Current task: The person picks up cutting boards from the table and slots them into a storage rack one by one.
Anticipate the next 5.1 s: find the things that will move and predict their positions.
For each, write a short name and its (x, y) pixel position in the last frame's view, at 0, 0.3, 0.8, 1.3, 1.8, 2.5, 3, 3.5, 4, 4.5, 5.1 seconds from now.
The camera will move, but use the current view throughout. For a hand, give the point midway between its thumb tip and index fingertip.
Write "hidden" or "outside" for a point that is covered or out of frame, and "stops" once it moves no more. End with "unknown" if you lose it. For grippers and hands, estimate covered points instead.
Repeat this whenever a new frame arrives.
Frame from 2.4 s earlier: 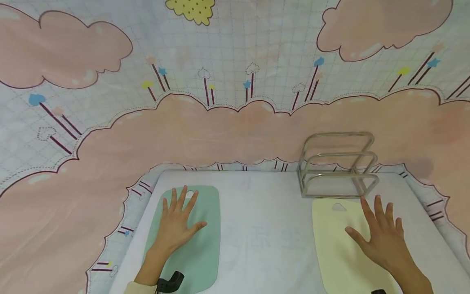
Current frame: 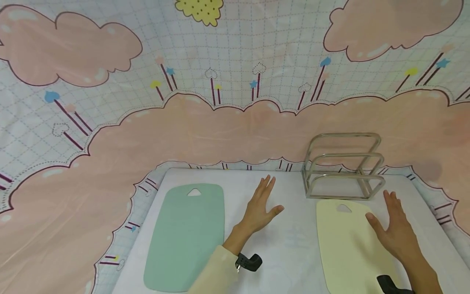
metal wire rack: (343, 167) (343, 167) (343, 167) (343, 167) (343, 167) (342, 167) (341, 167) (335, 167) (330, 168) (325, 169) (318, 169)
left hand: (273, 192) (279, 189) (291, 186) (301, 185) (310, 182) (315, 182) (316, 184) (310, 186) (305, 187) (301, 189) (295, 193)
right hand: (372, 203) (376, 199) (379, 192) (379, 186) (379, 180) (377, 179) (375, 180) (368, 180) (363, 179) unknown

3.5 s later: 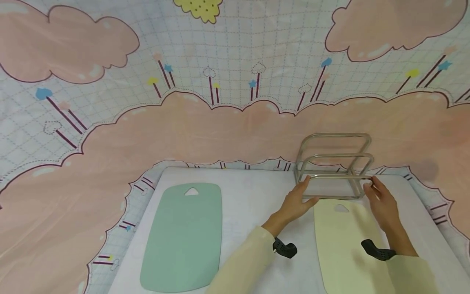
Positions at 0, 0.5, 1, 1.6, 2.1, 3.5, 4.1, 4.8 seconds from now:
metal wire rack: (333, 167) (328, 168) (323, 169) (316, 170) (311, 171) (292, 175) (285, 179) (278, 183)
left hand: (308, 186) (304, 187) (299, 189) (293, 193) (288, 196) (271, 205) (265, 209) (254, 211)

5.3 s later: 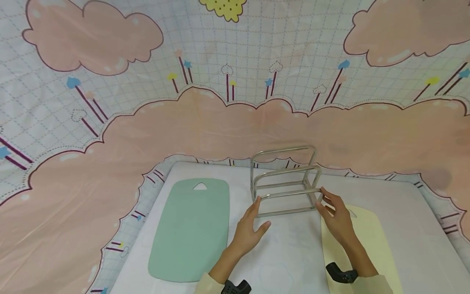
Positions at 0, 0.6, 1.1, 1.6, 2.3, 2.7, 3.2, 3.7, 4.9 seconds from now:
metal wire rack: (286, 181) (285, 185) (284, 187) (283, 189) stops
left hand: (260, 209) (253, 209) (249, 209) (247, 208) (247, 211) (245, 211) (232, 206) (191, 200) (162, 204)
right hand: (314, 197) (310, 205) (307, 210) (304, 215) (304, 215) (304, 216) (300, 216) (269, 214) (220, 228)

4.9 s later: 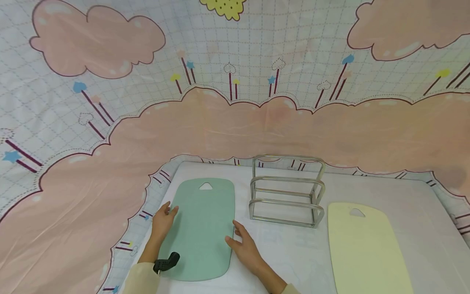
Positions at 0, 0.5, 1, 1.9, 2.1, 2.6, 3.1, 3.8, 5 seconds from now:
green cutting board: (198, 229) (199, 228) (201, 226) (194, 212) (193, 208) (194, 199) (196, 190) (197, 178) (211, 158)
left hand: (168, 204) (167, 203) (164, 201) (156, 189) (155, 186) (154, 182) (155, 177) (155, 173) (173, 157)
right hand: (225, 227) (231, 222) (229, 217) (226, 202) (225, 199) (225, 191) (227, 182) (230, 175) (246, 154)

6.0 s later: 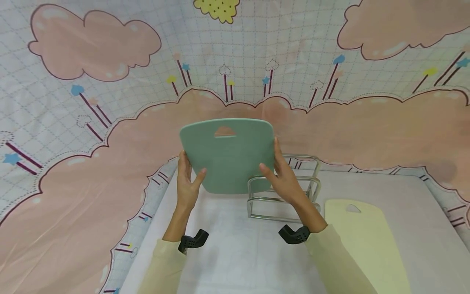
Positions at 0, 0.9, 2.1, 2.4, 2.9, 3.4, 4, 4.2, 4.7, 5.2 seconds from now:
green cutting board: (229, 157) (247, 157) (266, 157) (272, 157) (280, 158) (284, 159) (288, 159) stops
left hand: (191, 158) (207, 158) (224, 158) (230, 158) (235, 157) (239, 157) (242, 156) (244, 156) (245, 154) (246, 151)

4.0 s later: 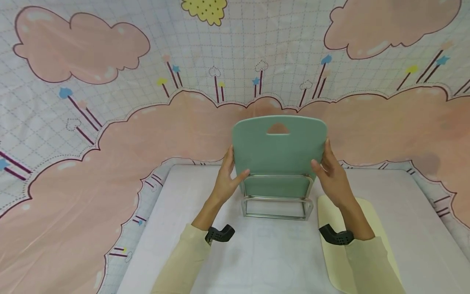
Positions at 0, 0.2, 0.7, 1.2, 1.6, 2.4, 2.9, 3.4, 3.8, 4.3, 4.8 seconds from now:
left hand: (234, 156) (236, 156) (237, 154) (238, 151) (238, 150) (238, 151) (239, 151) (238, 148) (235, 150) (245, 169) (270, 186)
right hand: (315, 151) (316, 152) (316, 151) (313, 147) (313, 147) (313, 145) (313, 147) (314, 152) (315, 157) (330, 169) (347, 184)

